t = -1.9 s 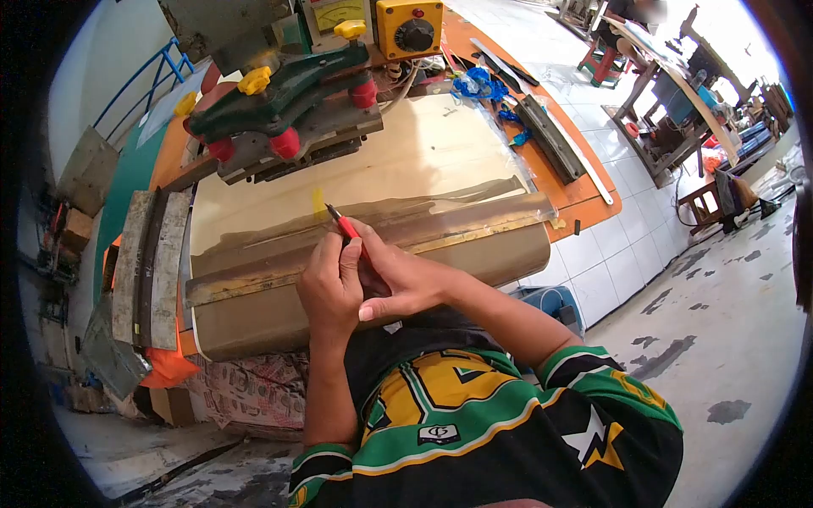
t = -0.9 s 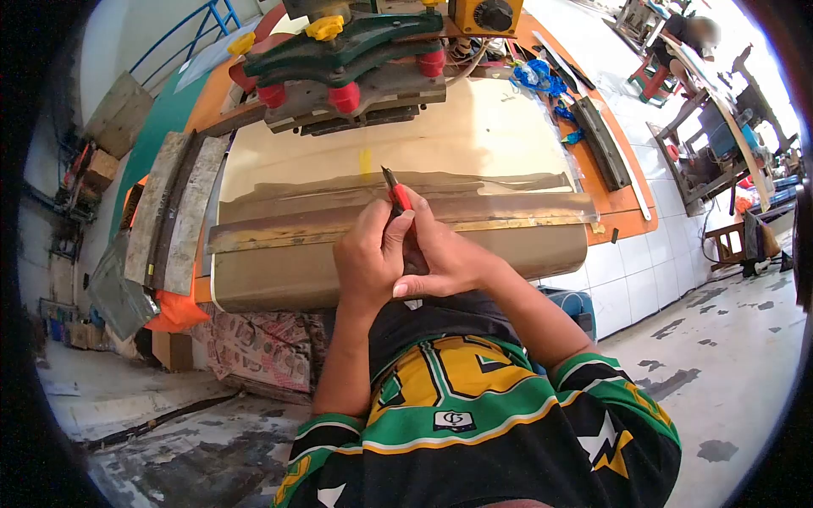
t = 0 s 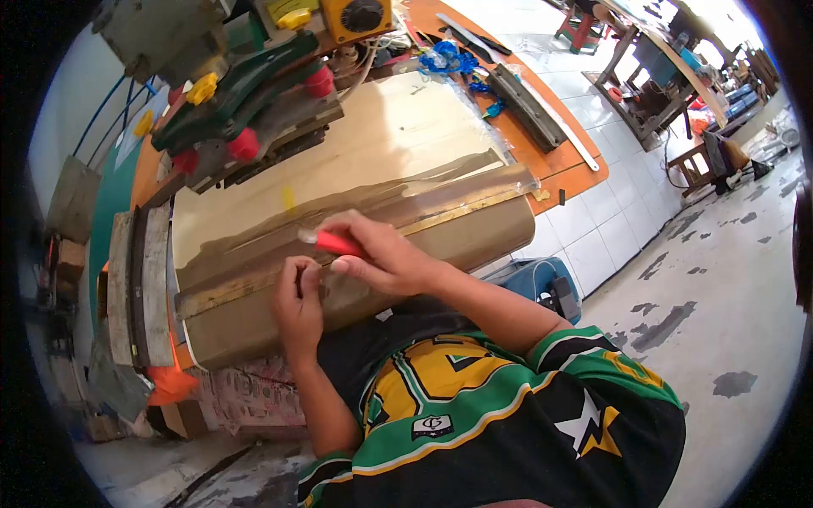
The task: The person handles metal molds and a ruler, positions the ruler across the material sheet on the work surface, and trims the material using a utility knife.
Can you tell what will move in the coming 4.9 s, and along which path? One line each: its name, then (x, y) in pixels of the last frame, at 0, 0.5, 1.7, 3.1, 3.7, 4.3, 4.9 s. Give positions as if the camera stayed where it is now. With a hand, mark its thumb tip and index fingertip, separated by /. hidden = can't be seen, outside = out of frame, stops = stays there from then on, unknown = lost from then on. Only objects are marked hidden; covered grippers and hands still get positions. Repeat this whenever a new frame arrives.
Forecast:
red utility knife: (346, 246) (348, 230) (344, 234) (330, 239) (326, 240) (342, 233) (338, 227)
left hand: (313, 266)/(315, 269) (317, 258)/(315, 263) (342, 236)/(340, 206) (331, 244)/(346, 234) (325, 246)/(343, 241) (320, 239)/(358, 237) (332, 240)/(347, 213)
right hand: (334, 270)/(320, 234) (343, 237)/(325, 225) (351, 224)/(327, 227) (341, 257)/(322, 225) (329, 263)/(320, 225) (346, 221)/(332, 215) (338, 219)/(358, 225)

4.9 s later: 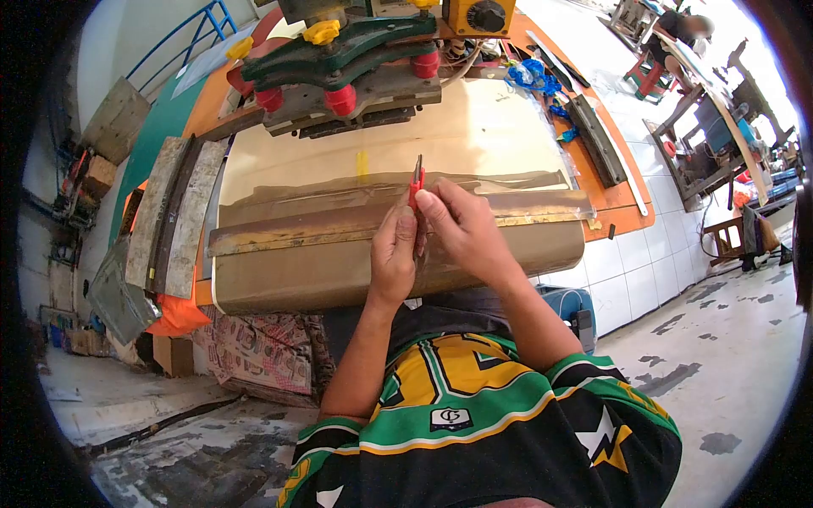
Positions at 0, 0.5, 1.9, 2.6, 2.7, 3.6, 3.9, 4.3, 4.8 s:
long steel ruler: (600, 114) (600, 114) (600, 114) (600, 114) (600, 114) (623, 112) (660, 110) (724, 127) (625, 137)
right hand: (423, 195)/(436, 206) (434, 200)/(440, 234) (438, 211)/(441, 192) (592, 123)/(588, 127) (620, 117)/(621, 124) (625, 134)/(624, 131) (648, 125)/(648, 119) (680, 134)/(675, 119) (601, 184)/(578, 167)

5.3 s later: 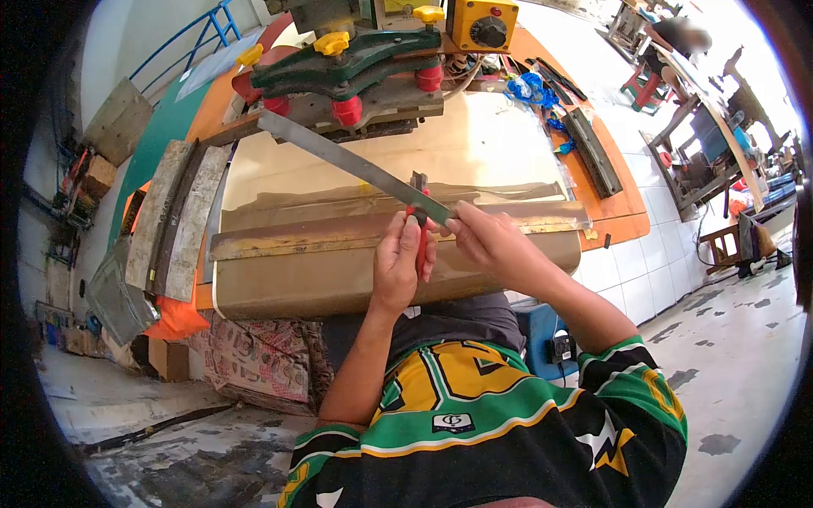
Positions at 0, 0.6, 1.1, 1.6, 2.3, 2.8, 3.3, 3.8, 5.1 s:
red utility knife: (419, 222) (416, 224) (419, 228) (421, 226) (419, 224) (410, 215) (418, 212) (432, 213) (403, 211)
long steel ruler: (438, 213) (421, 210) (421, 216) (430, 216) (430, 214) (427, 233) (428, 230) (436, 230) (425, 224)
left hand: (411, 222)/(431, 227) (411, 226)/(427, 226) (418, 233)/(424, 227) (410, 228)/(430, 236) (410, 224)/(427, 234) (374, 229)/(426, 227) (401, 218)/(434, 213) (421, 223)/(443, 225) (377, 211)/(409, 210)
right hand: (454, 226)/(464, 226) (426, 213)/(441, 235) (427, 218)/(451, 248) (436, 233)/(441, 233) (438, 232)/(445, 220) (437, 233)/(452, 242) (432, 231)/(450, 256) (443, 230)/(467, 253) (431, 236)/(438, 220)

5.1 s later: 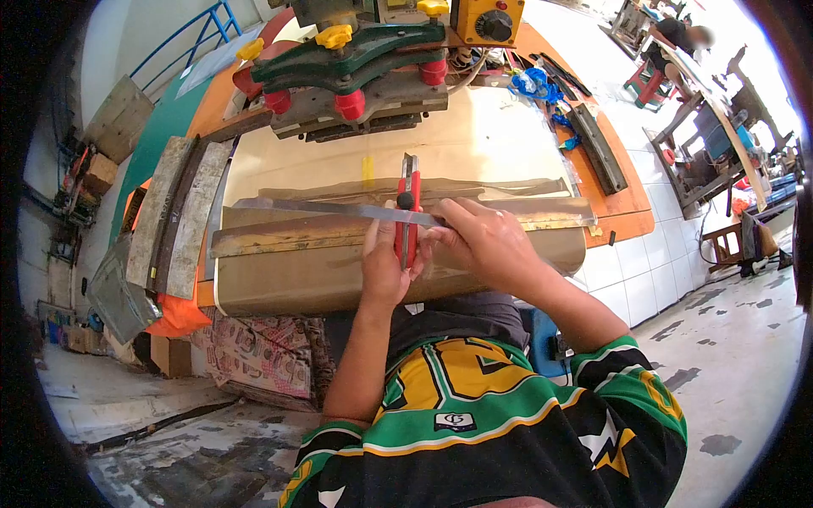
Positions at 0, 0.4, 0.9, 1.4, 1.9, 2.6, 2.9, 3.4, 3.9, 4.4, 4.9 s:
red utility knife: (406, 207) (409, 212) (416, 218) (412, 218) (411, 218) (407, 213) (405, 216) (384, 217) (390, 216) (398, 215) (397, 217)
long steel ruler: (429, 220) (440, 196) (428, 204) (416, 203) (423, 205) (422, 211) (439, 200) (543, 168) (549, 179) (526, 190) (518, 192)
left hand: (380, 206)/(412, 206) (387, 205)/(418, 216) (410, 217)/(419, 210) (408, 219)/(415, 220) (404, 216)/(417, 220) (393, 214)/(413, 213) (397, 219)/(412, 220) (370, 213)/(390, 197) (384, 219)/(403, 218) (380, 212)/(412, 214) (382, 205)/(407, 226)
right hand: (436, 233)/(443, 216) (448, 209)/(458, 211) (429, 209)/(441, 236) (421, 198)/(436, 236) (426, 211)/(439, 224) (427, 229)/(441, 218) (451, 211)/(460, 210) (556, 181)/(554, 160) (552, 189)/(546, 167) (522, 200)/(509, 172) (506, 202)/(505, 176)

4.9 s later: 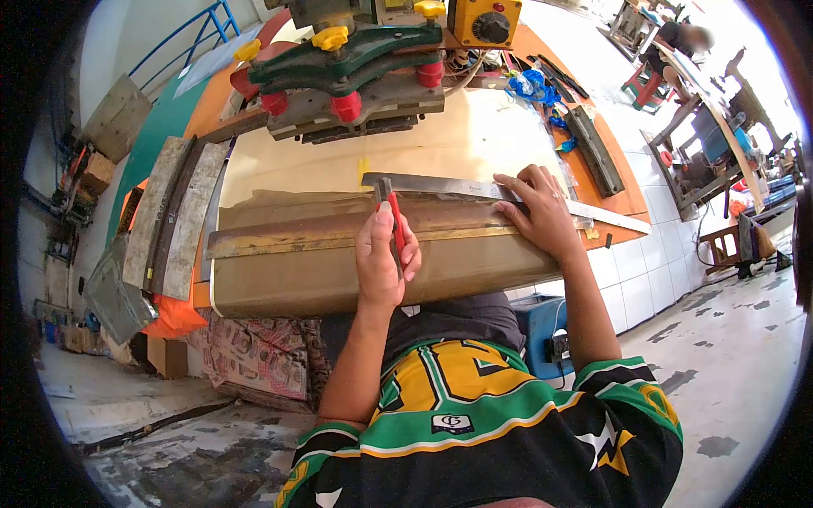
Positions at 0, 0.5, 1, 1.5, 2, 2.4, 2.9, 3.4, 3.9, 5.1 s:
red utility knife: (393, 220) (396, 217) (397, 222) (400, 222) (416, 214) (416, 210) (413, 210) (407, 217) (410, 210) (408, 219)
left hand: (377, 207)/(403, 228) (386, 214)/(409, 219) (392, 225)/(412, 224) (398, 232)/(406, 210) (392, 227)/(412, 215) (426, 222)/(405, 212) (418, 216)/(404, 206) (405, 216)/(398, 226) (414, 213)/(396, 211) (407, 213)/(399, 230)
right hand: (502, 205)/(502, 178) (506, 199)/(513, 174) (446, 214)/(446, 199) (401, 227)/(377, 212) (418, 213)/(398, 197) (431, 198)/(400, 193) (435, 229)/(391, 191) (402, 281)/(393, 185) (423, 240)/(388, 190) (400, 280)/(392, 185)

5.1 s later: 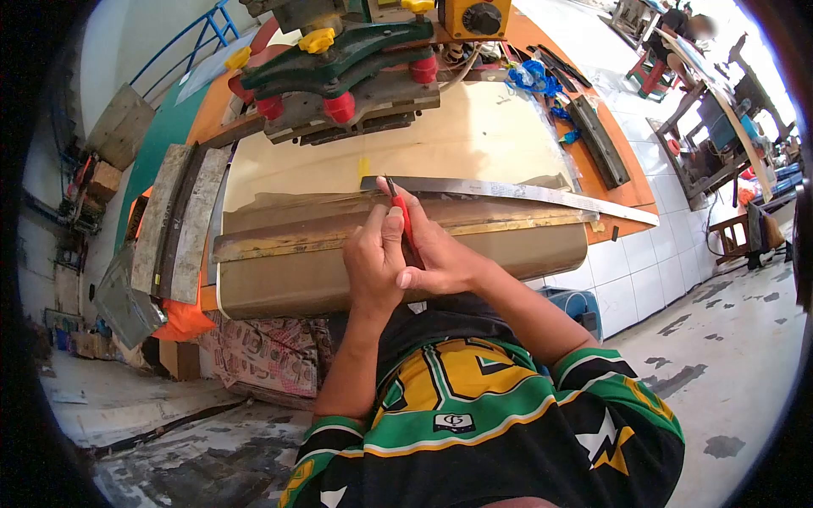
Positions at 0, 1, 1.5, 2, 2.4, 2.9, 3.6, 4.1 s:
left hand: (404, 212)/(398, 229) (394, 208)/(399, 232) (417, 215)/(400, 213) (396, 213)/(400, 231) (413, 213)/(402, 211) (410, 219)/(399, 225) (418, 215)/(402, 212) (398, 217)/(397, 236)
right hand: (397, 280)/(388, 185) (402, 276)/(393, 179) (414, 246)/(391, 190) (392, 293)/(400, 182) (424, 245)/(407, 172) (403, 285)/(401, 179) (429, 236)/(397, 203) (394, 286)/(397, 185)

